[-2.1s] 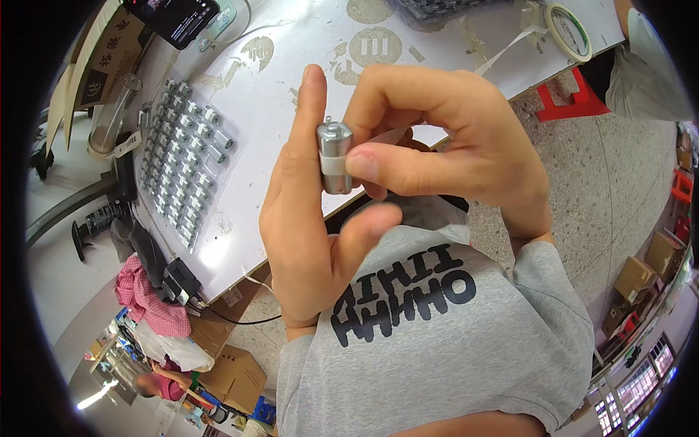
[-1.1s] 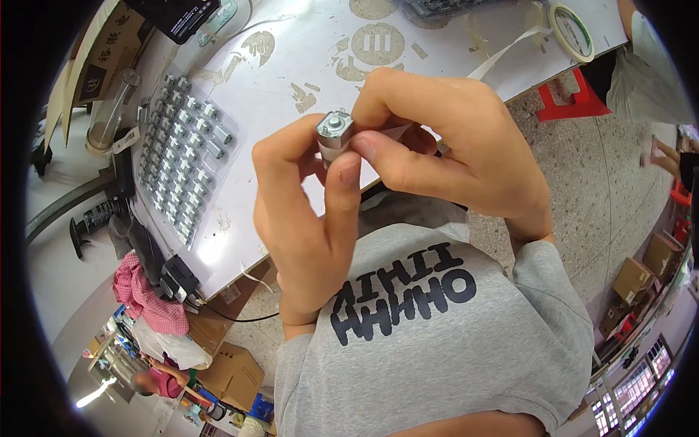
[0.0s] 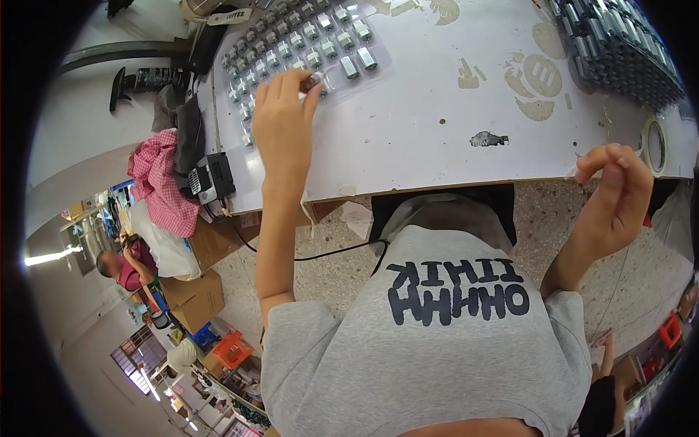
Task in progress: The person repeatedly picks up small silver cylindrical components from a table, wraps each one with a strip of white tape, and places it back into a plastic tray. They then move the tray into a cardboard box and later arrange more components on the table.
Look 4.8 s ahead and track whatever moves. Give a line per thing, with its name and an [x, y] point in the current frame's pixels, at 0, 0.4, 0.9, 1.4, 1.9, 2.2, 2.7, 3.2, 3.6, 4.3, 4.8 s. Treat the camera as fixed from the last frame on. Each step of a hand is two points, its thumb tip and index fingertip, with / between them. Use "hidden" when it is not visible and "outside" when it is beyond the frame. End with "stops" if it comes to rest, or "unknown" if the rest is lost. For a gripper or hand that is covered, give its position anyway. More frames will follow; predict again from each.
small silver cylindrical motor: [311, 81] [332, 78] [332, 74] hidden hidden hidden hidden hidden hidden [332, 78] [332, 78]
small silver cylindrical motor: [349, 68] [349, 68] [349, 68] [349, 68] [349, 68] [349, 68] [349, 68] [349, 68] [342, 67] [368, 153] [374, 195]
roll of white tape: [654, 145] [654, 145] [654, 145] [667, 152] [612, 271] [599, 238] [565, 177] [464, 197] [477, 184] [472, 183] hidden
left hand: [317, 89]/[306, 78] [329, 95]/[327, 80] [338, 79]/[335, 63] [338, 76]/[337, 57] [639, 138]/[661, 134] outside [313, 64]/[313, 45] [345, 82]/[336, 65] [348, 77]/[340, 63] [367, 162]/[369, 142] [390, 205]/[378, 148]
right hand: [615, 167]/[610, 149] [642, 219]/[680, 183] unknown

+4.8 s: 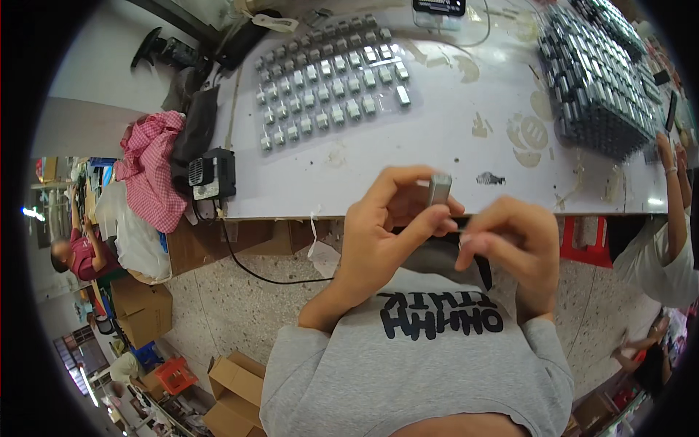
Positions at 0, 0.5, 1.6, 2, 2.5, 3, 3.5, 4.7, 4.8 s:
small silver cylindrical motor: [439, 191] [461, 227] [480, 212] [494, 213] [499, 198] [507, 188] [512, 192] [535, 207] [538, 210]
left hand: [439, 207]/[432, 162] [464, 258]/[455, 190] [465, 243]/[473, 190] [472, 256]/[454, 181] [483, 224]/[474, 162] [475, 214]/[466, 159] [470, 214]/[453, 152] [501, 226]/[476, 164] [501, 230]/[475, 161]
right hand: [471, 240]/[468, 236] [468, 250]/[475, 243] [456, 232]/[483, 226] [497, 226]/[490, 233] [473, 210]/[484, 205] [501, 210]/[497, 214] [495, 208]/[491, 206] [505, 219]/[504, 226] [509, 218]/[507, 225]

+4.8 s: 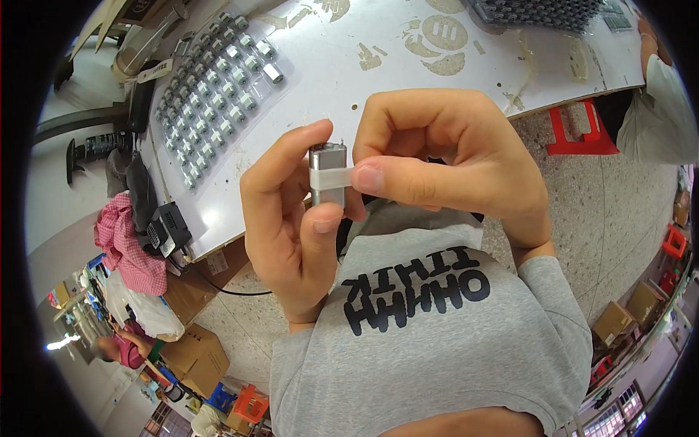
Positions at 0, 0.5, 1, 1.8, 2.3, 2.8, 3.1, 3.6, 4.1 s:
small silver cylindrical motor: [328, 176] [337, 182] [356, 182] [350, 131] [343, 161] [350, 143] [346, 147] [341, 156] [351, 143]
left hand: [333, 211]/[298, 122] [374, 223]/[289, 124] [411, 252]/[331, 134] [358, 154]/[333, 97] [389, 188]/[342, 110] [371, 172]/[325, 112] [370, 172]/[324, 112] [333, 195]/[317, 105] [348, 169]/[324, 92]
right hand: [360, 180]/[375, 185] [367, 184]/[382, 184] [382, 161]/[379, 162] [373, 136]/[378, 147] [373, 155]/[387, 150] [385, 152]/[385, 157] [389, 152]/[394, 158] [363, 162]/[382, 159] [383, 168]/[382, 156]

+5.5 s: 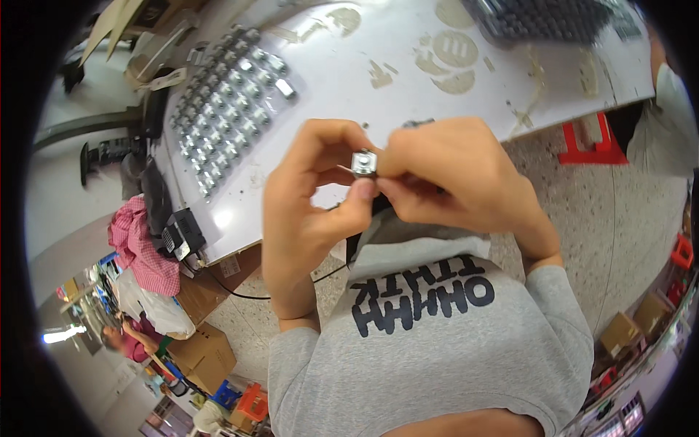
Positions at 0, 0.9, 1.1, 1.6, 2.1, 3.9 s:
small silver cylindrical motor: [364, 165] [310, 144] [258, 124] [263, 107] [271, 104] [264, 103]
roll of white tape: hidden hidden hidden [406, 175] [466, 154] hidden
left hand: [363, 185]/[360, 141] [306, 143]/[324, 133] [268, 129]/[268, 115] [269, 117]/[266, 100] [266, 102]/[261, 95] [437, 209]/[445, 162]
right hand: [393, 187]/[393, 173] [418, 192]/[422, 191] [485, 143]/[476, 162] [574, 166]/[559, 183] [616, 166]/[601, 172] [463, 189]/[493, 122]

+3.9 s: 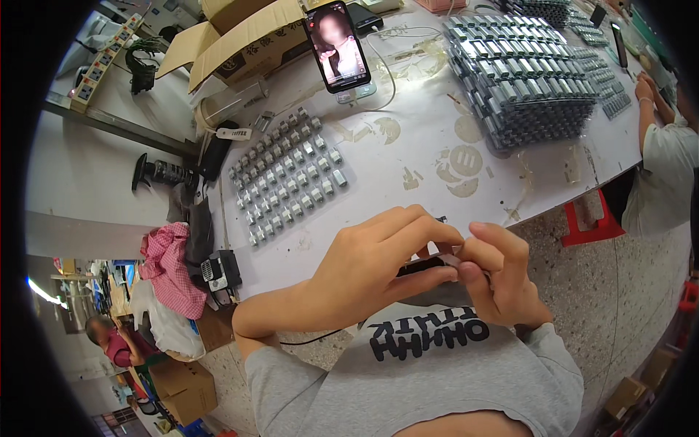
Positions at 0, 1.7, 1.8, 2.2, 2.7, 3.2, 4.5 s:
small silver cylindrical motor: [340, 177] [340, 177] [339, 177] [335, 183] [364, 214] [395, 249] [403, 241]
roll of white tape: hidden [405, 253] [405, 252] [408, 249] [426, 256] hidden hidden
left hand: [440, 272]/[446, 245] [332, 180]/[327, 164] [336, 184]/[331, 166] [339, 193]/[337, 179] [362, 221]/[360, 202] [403, 274]/[386, 226] [414, 256]/[397, 218]
right hand: [456, 261]/[470, 224] [458, 230]/[451, 237] [458, 234]/[451, 240] [448, 241]/[442, 247] [451, 262]/[449, 253] [404, 269]/[411, 262] [399, 244]/[407, 243]

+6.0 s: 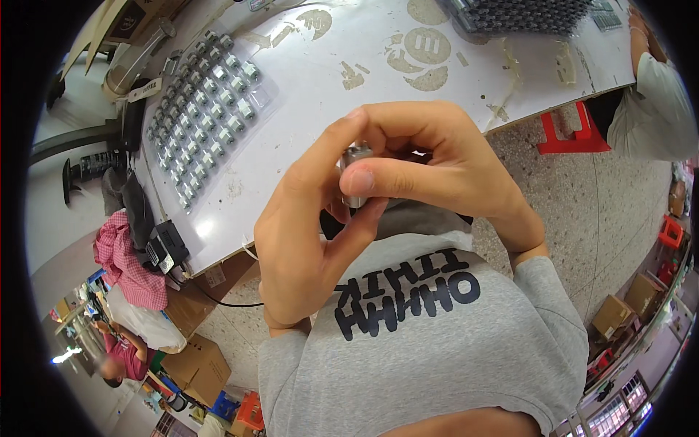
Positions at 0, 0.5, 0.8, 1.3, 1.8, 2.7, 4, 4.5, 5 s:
small silver cylindrical motor: [354, 175] [347, 182] [369, 199] [367, 214] [352, 213] [372, 179] [349, 194] [411, 201] [373, 146]
left hand: [370, 193]/[343, 115] [377, 205]/[341, 139] [398, 234]/[367, 156] [377, 261]/[360, 156] [362, 266]/[351, 139] [372, 194]/[366, 136] [362, 226]/[338, 150] [416, 217]/[391, 186] [371, 167]/[358, 117]
right hand: [351, 182]/[372, 183] [378, 183]/[381, 182] [409, 200]/[406, 201] [411, 219]/[419, 216] [379, 208]/[388, 185] [377, 173]/[376, 184] [378, 183]/[381, 183] [435, 183]/[401, 200] [386, 132]/[376, 145]

